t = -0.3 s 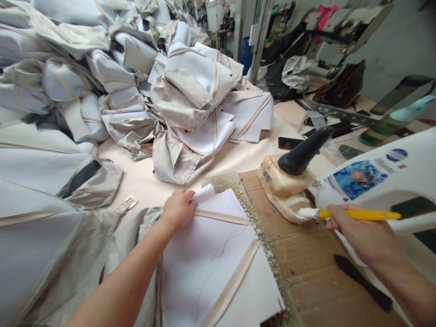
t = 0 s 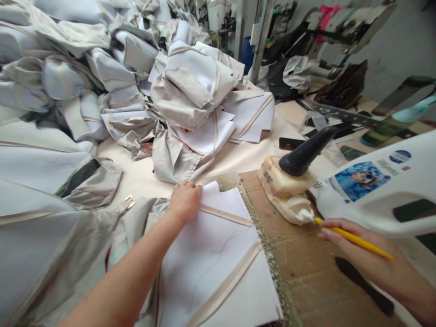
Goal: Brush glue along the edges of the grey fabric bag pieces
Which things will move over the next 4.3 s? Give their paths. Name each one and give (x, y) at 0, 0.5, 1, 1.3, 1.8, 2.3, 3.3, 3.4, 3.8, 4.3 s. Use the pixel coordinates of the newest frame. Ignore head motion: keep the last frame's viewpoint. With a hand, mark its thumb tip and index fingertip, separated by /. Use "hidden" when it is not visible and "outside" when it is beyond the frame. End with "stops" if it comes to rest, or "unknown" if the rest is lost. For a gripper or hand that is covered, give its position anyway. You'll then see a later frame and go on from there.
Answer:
yellow-handled glue brush: (346, 235) (352, 243) (363, 238) (354, 254) (291, 210) (252, 183) (267, 211) (266, 210) (285, 236) (296, 275)
left hand: (200, 195)/(202, 195) (248, 233)/(243, 213) (247, 233)/(243, 213) (245, 233)/(242, 214) (244, 232)/(241, 215) (242, 231)/(240, 217) (241, 232)/(239, 216) (242, 233)/(239, 216) (247, 248)/(247, 233) outside/(262, 284)
right hand: (325, 234)/(323, 225) (323, 234)/(325, 233) (334, 228)/(332, 225) (331, 247)/(320, 236) unknown

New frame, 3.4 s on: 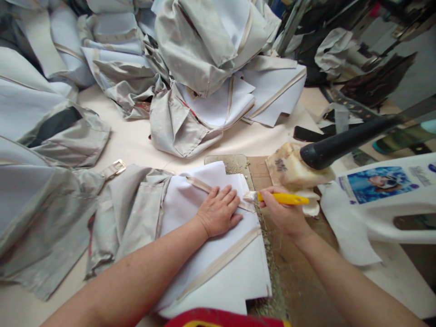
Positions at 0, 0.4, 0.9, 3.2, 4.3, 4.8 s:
yellow-handled glue brush: (277, 198) (297, 228) (300, 267) outside hidden (266, 211)
grey and white fabric bag piece: (183, 234) (180, 234) (182, 237) (145, 290) hidden (177, 250)
left hand: (242, 217)/(240, 200) (248, 233)/(249, 218) outside/(255, 266) (169, 168)/(167, 165) unknown
right hand: (263, 194)/(262, 203) (279, 220)/(280, 233) (281, 251)/(282, 265) (400, 321)/(372, 310) unknown

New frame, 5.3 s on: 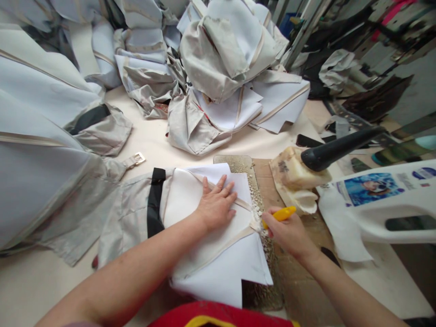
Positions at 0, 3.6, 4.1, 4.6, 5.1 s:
yellow-handled glue brush: (275, 217) hidden hidden (280, 237) (203, 225)
grey and white fabric bag piece: (187, 232) outside stops
grey and white fabric bag piece: (210, 118) (209, 123) (184, 160) (123, 249) (115, 260)
left hand: (239, 215)/(241, 199) (189, 124)/(174, 116) unknown

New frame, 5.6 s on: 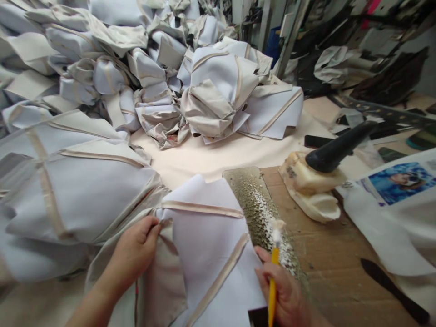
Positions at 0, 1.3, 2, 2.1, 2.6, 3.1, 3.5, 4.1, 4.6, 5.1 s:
yellow-handled glue brush: (275, 272) (287, 211) (291, 209) (292, 209) (294, 219) (295, 224) (307, 245) (335, 312) (377, 311) (304, 248)
grey and white fabric bag piece: (184, 259) (209, 240) (208, 239) (209, 238) (209, 240) (207, 239) (208, 238) (207, 237) (206, 241) (205, 240)
left hand: (163, 224)/(163, 231) (263, 225)/(262, 211) (263, 224)/(261, 211) (263, 224)/(261, 211) (263, 225)/(261, 211) (264, 226)/(262, 212) (264, 227)/(262, 213) (276, 272)/(274, 255) (275, 306)/(275, 279) (276, 303)/(275, 278)
right hand: (263, 279)/(259, 276) (278, 206)/(280, 218) unknown

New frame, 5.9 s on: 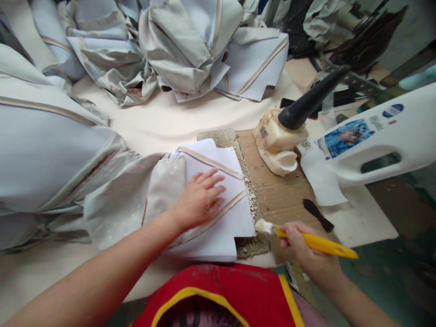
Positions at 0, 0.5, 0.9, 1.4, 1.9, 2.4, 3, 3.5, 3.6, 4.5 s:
yellow-handled glue brush: (307, 240) (301, 205) (316, 194) (298, 166) (232, 129) (226, 126) (225, 122) (242, 142) (245, 140) (251, 147)
grey and white fabric bag piece: (176, 200) (153, 141) (112, 38) (175, 187) (175, 187) (174, 185) stops
right hand: (282, 227)/(280, 240) (293, 200)/(286, 199) (307, 183)/(302, 188) (287, 157)/(282, 162) (224, 126)/(223, 132) (220, 127)/(220, 132) (220, 125)/(220, 130) (233, 142)/(235, 149) (234, 141)/(235, 148) (242, 148)/(242, 154)

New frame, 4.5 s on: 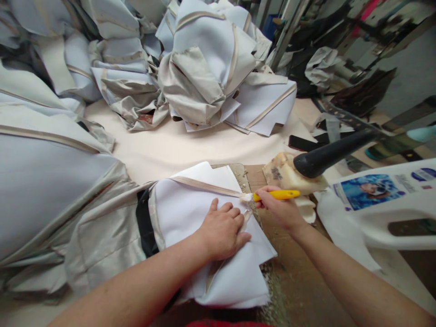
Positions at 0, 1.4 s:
yellow-handled glue brush: (270, 195) (297, 250)
right hand: (259, 195)/(259, 201) (281, 240)/(282, 251)

